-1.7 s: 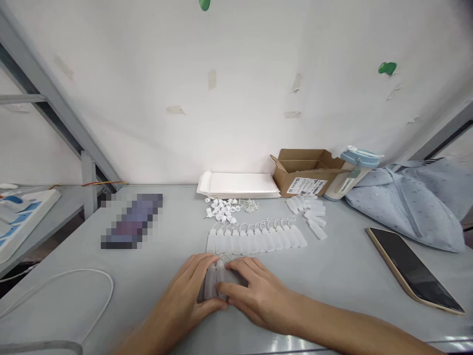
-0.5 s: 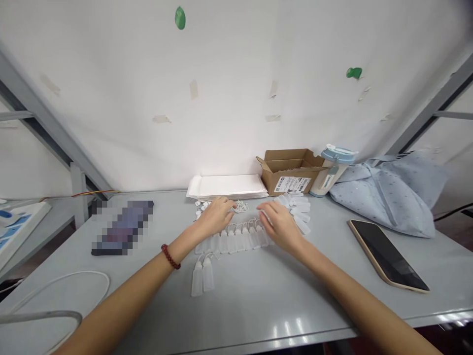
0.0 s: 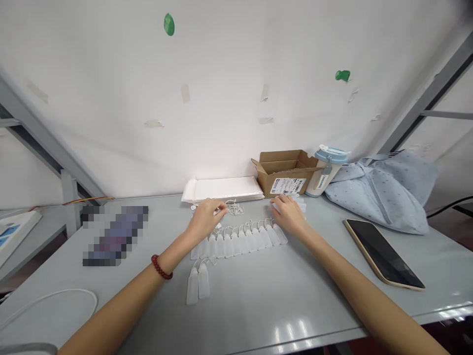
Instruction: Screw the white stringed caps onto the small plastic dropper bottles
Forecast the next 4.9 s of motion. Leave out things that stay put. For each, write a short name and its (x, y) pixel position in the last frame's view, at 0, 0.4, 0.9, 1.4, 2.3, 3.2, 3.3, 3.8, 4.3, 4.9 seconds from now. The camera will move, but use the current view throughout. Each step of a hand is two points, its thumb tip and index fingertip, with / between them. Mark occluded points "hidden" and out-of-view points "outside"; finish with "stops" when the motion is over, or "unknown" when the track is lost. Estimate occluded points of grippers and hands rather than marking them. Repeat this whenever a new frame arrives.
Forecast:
small translucent dropper bottle: hidden (275, 206) (275, 206) (241, 232) (240, 247) (238, 243) (239, 241) (245, 240) (241, 241) (233, 263)
white stringed cap: (224, 209) (213, 221) (212, 221) (227, 232) (229, 237) (233, 238) (235, 235) (240, 227) (237, 229) (232, 248)
left hand: (227, 208)/(228, 213) (213, 220)/(214, 223) (214, 222)/(215, 223) (224, 229)/(228, 232) (229, 236)/(232, 238) (233, 241)/(235, 236) (232, 240)/(234, 235) (240, 251)/(241, 232) (240, 250)/(241, 235) (231, 273)/(240, 257)
right hand: (275, 207)/(271, 204) (278, 207)/(274, 203) (275, 208)/(270, 202) (244, 234)/(238, 227) (236, 254)/(240, 252) (240, 249)/(230, 233) (242, 247)/(232, 231) (245, 228)/(237, 228) (242, 232)/(237, 230) (232, 250)/(231, 255)

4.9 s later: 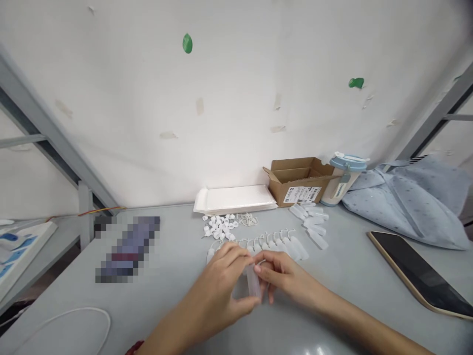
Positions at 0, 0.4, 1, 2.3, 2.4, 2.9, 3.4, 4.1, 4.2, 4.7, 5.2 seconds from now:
small translucent dropper bottle: (253, 283) (237, 320) (236, 323) (234, 310) stops
white stringed cap: (251, 265) (244, 279) (234, 299) (228, 286) stops
white stringed cap: hidden hidden hidden hidden hidden hidden (244, 214) (244, 213) (245, 213) (246, 209) (239, 200)
left hand: (251, 294)/(261, 277) (233, 334)/(242, 307) (233, 339)/(244, 306) (224, 259)/(228, 257) (227, 245)/(230, 247) (249, 222)/(248, 225) (242, 214)/(243, 220) (241, 214)/(243, 219) (241, 213)/(243, 216) (245, 209)/(246, 214) (239, 199)/(238, 199)
right hand: (252, 268)/(249, 272) (248, 313)/(246, 324) (245, 319)/(241, 311) (252, 277)/(253, 275) (264, 247)/(265, 252) (304, 215)/(300, 214) (300, 219)/(298, 215) (298, 219)/(294, 212) (298, 218)/(292, 210) (294, 219)/(288, 216) (292, 216)/(284, 210)

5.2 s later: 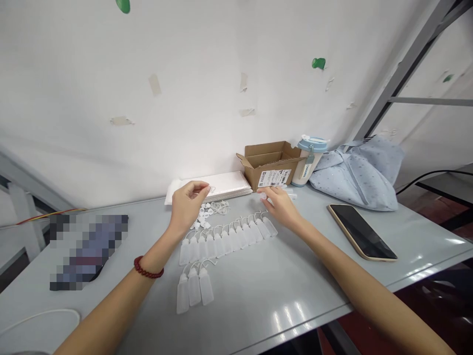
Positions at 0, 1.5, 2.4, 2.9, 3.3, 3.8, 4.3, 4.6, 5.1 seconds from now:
small translucent dropper bottle: (265, 198) (226, 247) (226, 242) (226, 245) (225, 248) (224, 253) (230, 247) (229, 270) (218, 295)
white stringed cap: (209, 188) (219, 239) (220, 235) (220, 238) (221, 243) (221, 243) (227, 234) (225, 253) hidden
left hand: (210, 187)/(209, 188) (211, 249)/(221, 246) (212, 247)/(219, 237) (213, 247)/(222, 249) (222, 248)/(223, 251) (219, 244)/(231, 262) (226, 260)/(229, 239) (223, 278)/(229, 256) (210, 304)/(222, 286)
right hand: (265, 199)/(257, 194) (227, 258)/(218, 232) (227, 252)/(226, 238) (227, 253)/(222, 239) (225, 255)/(221, 245) (224, 262)/(215, 236) (226, 248)/(225, 235) (224, 256)/(226, 260) (230, 289)/(231, 293)

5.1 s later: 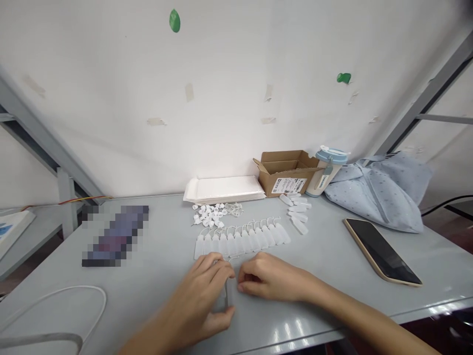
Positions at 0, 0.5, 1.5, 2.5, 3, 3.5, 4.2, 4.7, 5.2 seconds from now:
small translucent dropper bottle: (230, 293) (230, 281) stops
small translucent dropper bottle: hidden hidden hidden (294, 215) (294, 216) (294, 215) (242, 244) stops
white stringed cap: hidden hidden (231, 210) (229, 200) (225, 198) (231, 200) (235, 236) (237, 234) (240, 231)
left hand: (223, 300)/(235, 284) (224, 289)/(231, 276) (229, 215)/(232, 218) (233, 198)/(229, 202) (230, 194)/(227, 196) (236, 197)/(232, 202) (231, 239)/(235, 242) (231, 241)/(237, 243) (235, 247)/(245, 235)
right hand: (242, 288)/(242, 293) (242, 289)/(238, 284) (286, 208)/(284, 213) (297, 220)/(300, 221) (300, 223)/(303, 224) (299, 225)/(304, 226) (245, 254)/(242, 247) (246, 251)/(239, 231) (247, 244)/(241, 233)

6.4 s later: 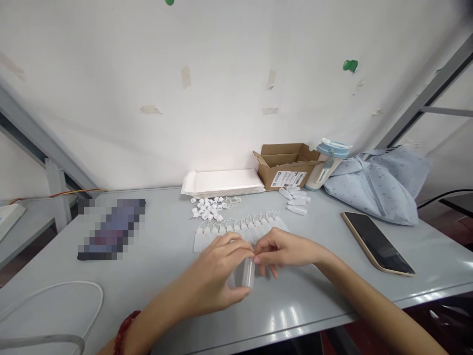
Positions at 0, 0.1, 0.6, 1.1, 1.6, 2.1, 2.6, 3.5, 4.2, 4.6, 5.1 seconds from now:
small translucent dropper bottle: (248, 274) (248, 282) (241, 276) stops
white stringed cap: (250, 257) (250, 265) hidden hidden hidden (235, 259) stops
small translucent dropper bottle: hidden hidden hidden hidden hidden hidden (297, 199) (294, 209) (248, 236) stops
white stringed cap: hidden hidden hidden hidden hidden hidden (229, 202) (225, 198) (241, 227) stops
left hand: (248, 285)/(261, 265) (246, 294)/(258, 277) (243, 294)/(243, 270) (242, 291)/(239, 273) (243, 299)/(241, 272) (220, 230)/(223, 232) (225, 207)/(228, 210) (224, 201)/(225, 203) (237, 228)/(242, 232) (238, 232)/(244, 236) (240, 230)/(240, 232)
right hand: (254, 262)/(260, 272) (257, 271)/(264, 281) (255, 274)/(254, 282) (250, 279)/(250, 282) (249, 279)/(248, 284) (264, 223)/(263, 230) (297, 199)/(292, 197) (298, 213)/(298, 211) (252, 244)/(248, 237) (249, 247)/(243, 229) (250, 245)/(243, 224)

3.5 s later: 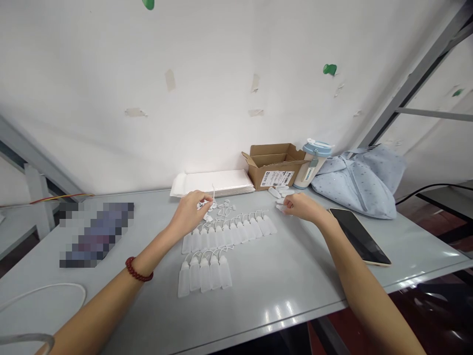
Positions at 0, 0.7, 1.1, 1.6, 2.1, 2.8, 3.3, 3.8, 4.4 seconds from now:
small translucent dropper bottle: (282, 207) (236, 235) (235, 237) (235, 236) (237, 240) (239, 237) (247, 264) (243, 276) (240, 278)
white stringed cap: (213, 199) (229, 227) (230, 227) (230, 229) (232, 234) (237, 225) (245, 248) hidden hidden
left hand: (212, 202)/(213, 204) (222, 228)/(228, 232) (223, 232)/(229, 236) (225, 230)/(225, 232) (231, 238)/(232, 240) (231, 246)/(239, 228) (245, 273)/(249, 255) (243, 284)/(242, 272) (241, 288)/(239, 277)
right hand: (286, 211)/(286, 210) (237, 243)/(235, 237) (234, 246)/(229, 229) (235, 244)/(229, 224) (230, 252)/(226, 232) (233, 236)/(233, 230) (242, 261)/(247, 262) (250, 275)/(256, 276) (248, 278)/(254, 278)

